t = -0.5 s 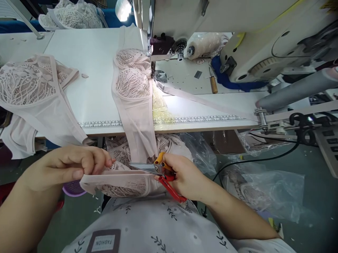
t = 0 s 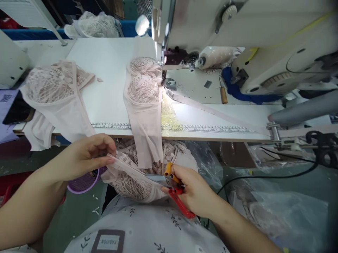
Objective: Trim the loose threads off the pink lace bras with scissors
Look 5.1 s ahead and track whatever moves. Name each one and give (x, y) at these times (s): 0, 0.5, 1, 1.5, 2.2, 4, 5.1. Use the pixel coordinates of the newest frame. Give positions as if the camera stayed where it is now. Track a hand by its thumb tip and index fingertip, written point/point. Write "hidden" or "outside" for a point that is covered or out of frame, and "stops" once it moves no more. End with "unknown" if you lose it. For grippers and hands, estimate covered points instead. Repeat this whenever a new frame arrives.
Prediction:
scissors with red and orange handles: (172, 183) (195, 171) (197, 149) (192, 147) (185, 115) (187, 117) (187, 117)
pink lace bra: (132, 183) (145, 195) (154, 189) (155, 186) (147, 175) (133, 181) (137, 203)
left hand: (113, 159)/(114, 153) (145, 159)/(152, 133) (166, 160)/(168, 152) (159, 154)/(160, 165) (137, 151)/(137, 154) (103, 178)/(111, 175) (106, 229)/(86, 246)
right hand: (167, 192)/(172, 187) (177, 177)/(184, 177) (168, 157)/(179, 155) (164, 152)/(169, 150) (189, 121)/(191, 119) (162, 183)/(154, 184) (165, 216)/(171, 224)

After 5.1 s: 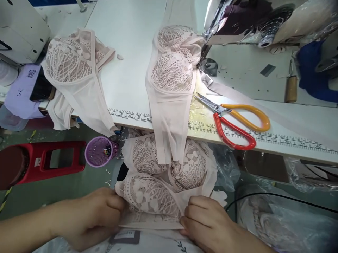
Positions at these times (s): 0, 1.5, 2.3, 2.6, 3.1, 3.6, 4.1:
pink lace bra: (151, 202) (159, 185) (162, 183) (165, 183) (177, 203) (170, 208) (171, 209)
left hand: (119, 224)/(100, 236) (133, 180)/(140, 173) (145, 159)/(146, 164) (155, 156)/(155, 156) (193, 169)/(190, 171) (195, 185)/(178, 181) (189, 170)/(172, 179)
right hand: (181, 225)/(185, 231) (191, 197)/(193, 205) (189, 195)/(187, 182) (192, 198)/(189, 178) (211, 185)/(206, 170) (202, 178)/(204, 186) (198, 171)/(195, 167)

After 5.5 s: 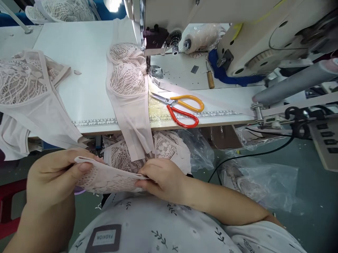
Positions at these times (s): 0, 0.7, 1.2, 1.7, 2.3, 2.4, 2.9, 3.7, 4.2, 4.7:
scissors with red and orange handles: (174, 105) (174, 105) (174, 105) (174, 107) (175, 153) (173, 155) (168, 157) (171, 159) (179, 152) (170, 155)
pink lace bra: (111, 180) (125, 168) (129, 166) (133, 168) (139, 172) (140, 172) (137, 172) (139, 173) stops
left hand: (95, 159)/(95, 161) (97, 146)/(96, 148) unknown
right hand: (135, 183)/(139, 182) (180, 164)/(175, 165) (196, 157)/(193, 158) (192, 118)/(186, 110) (174, 179)/(180, 160) (175, 186)/(180, 162) (168, 183)/(177, 161) (161, 173)/(179, 164) (165, 161)/(181, 158) (162, 171)/(183, 159)

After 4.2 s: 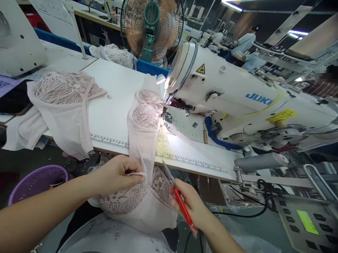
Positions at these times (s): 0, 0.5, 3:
scissors with red and orange handles: (177, 193) (170, 194) (207, 198)
pink lace bra: (135, 204) (133, 205) (150, 200)
left hand: (144, 179)/(136, 184) (141, 187)/(133, 192) (129, 124)/(134, 124)
right hand: (166, 198)/(179, 200) (162, 208)/(183, 201) (196, 194)/(197, 196)

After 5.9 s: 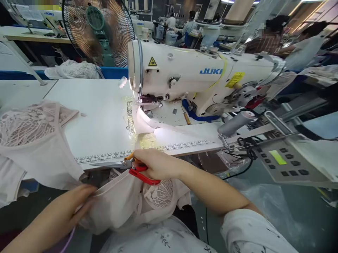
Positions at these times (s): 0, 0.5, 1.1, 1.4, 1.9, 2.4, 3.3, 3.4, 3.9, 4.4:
scissors with red and orange handles: (136, 166) (131, 172) (146, 199) (162, 190) (149, 176) (145, 175) (168, 201) (162, 210) (154, 207) (159, 199)
pink lace bra: (116, 202) (110, 201) (127, 218) (148, 210) (140, 209) (144, 208) (132, 204) (131, 205) (133, 207) (140, 207)
pink lace bra with padded cups: (145, 121) (137, 122) (118, 121) stops
left hand: (90, 198)/(98, 195) (129, 126)/(132, 129) (104, 216)/(118, 198) (143, 210)/(147, 209) (139, 194)/(131, 205) (144, 192)/(135, 203) (129, 182)/(128, 193) (128, 184)/(126, 194) (133, 187)/(129, 197) (136, 193)/(135, 204)
right hand: (143, 171)/(140, 168) (143, 175)/(137, 172) (148, 208)/(152, 198) (156, 202)/(164, 194) (154, 187)/(161, 179) (149, 187)/(159, 178) (164, 221)/(172, 208) (164, 228)/(173, 219) (153, 228)/(165, 217) (150, 214)/(165, 209)

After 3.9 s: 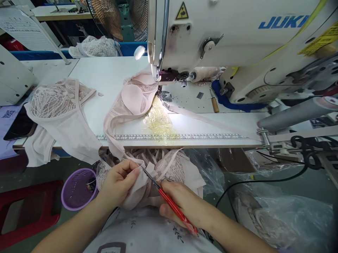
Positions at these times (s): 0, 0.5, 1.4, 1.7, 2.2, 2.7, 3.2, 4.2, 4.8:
scissors with red and orange handles: (162, 191) (167, 185) (250, 200) (230, 177) (269, 202) (248, 184) (217, 181) (178, 185) (191, 188)
pink lace bra: (140, 187) (146, 189) (160, 204) (157, 200) (166, 200) (169, 194) (167, 198) (157, 204) (149, 201)
left hand: (141, 169)/(138, 177) (144, 175)/(142, 185) (131, 192)/(135, 193) (140, 198)/(143, 195) (147, 194)/(149, 198) (150, 190)/(152, 190) (158, 187)/(162, 190) (157, 187)/(158, 187) (127, 178)/(129, 170)
right hand: (158, 209)/(171, 203) (156, 197)/(173, 196) (220, 193)/(231, 203) (215, 177)/(222, 185) (233, 189)/(237, 194) (226, 178)/(228, 183) (195, 181)/(195, 173) (169, 192)/(175, 188) (174, 194)/(181, 194)

